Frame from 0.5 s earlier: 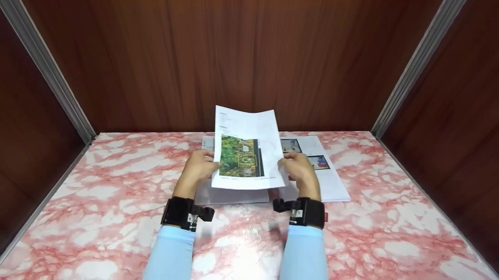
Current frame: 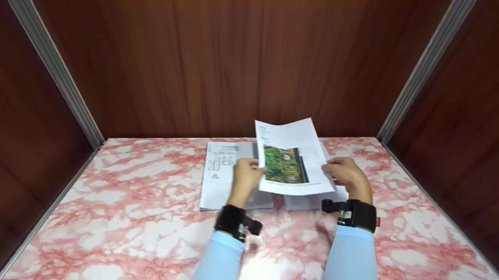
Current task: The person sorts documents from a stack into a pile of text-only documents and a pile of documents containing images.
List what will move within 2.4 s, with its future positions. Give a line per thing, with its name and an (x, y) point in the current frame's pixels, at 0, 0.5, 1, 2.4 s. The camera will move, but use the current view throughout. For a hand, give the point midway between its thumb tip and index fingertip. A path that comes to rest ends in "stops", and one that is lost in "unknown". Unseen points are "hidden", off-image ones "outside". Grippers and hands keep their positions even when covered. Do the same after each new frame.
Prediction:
printed sheet with green landscape picture: (292, 158) (309, 161) (310, 169) (308, 173)
left hand: (268, 164) (282, 166) (288, 180) (287, 183)
right hand: (328, 162) (344, 166) (346, 169) (355, 178)

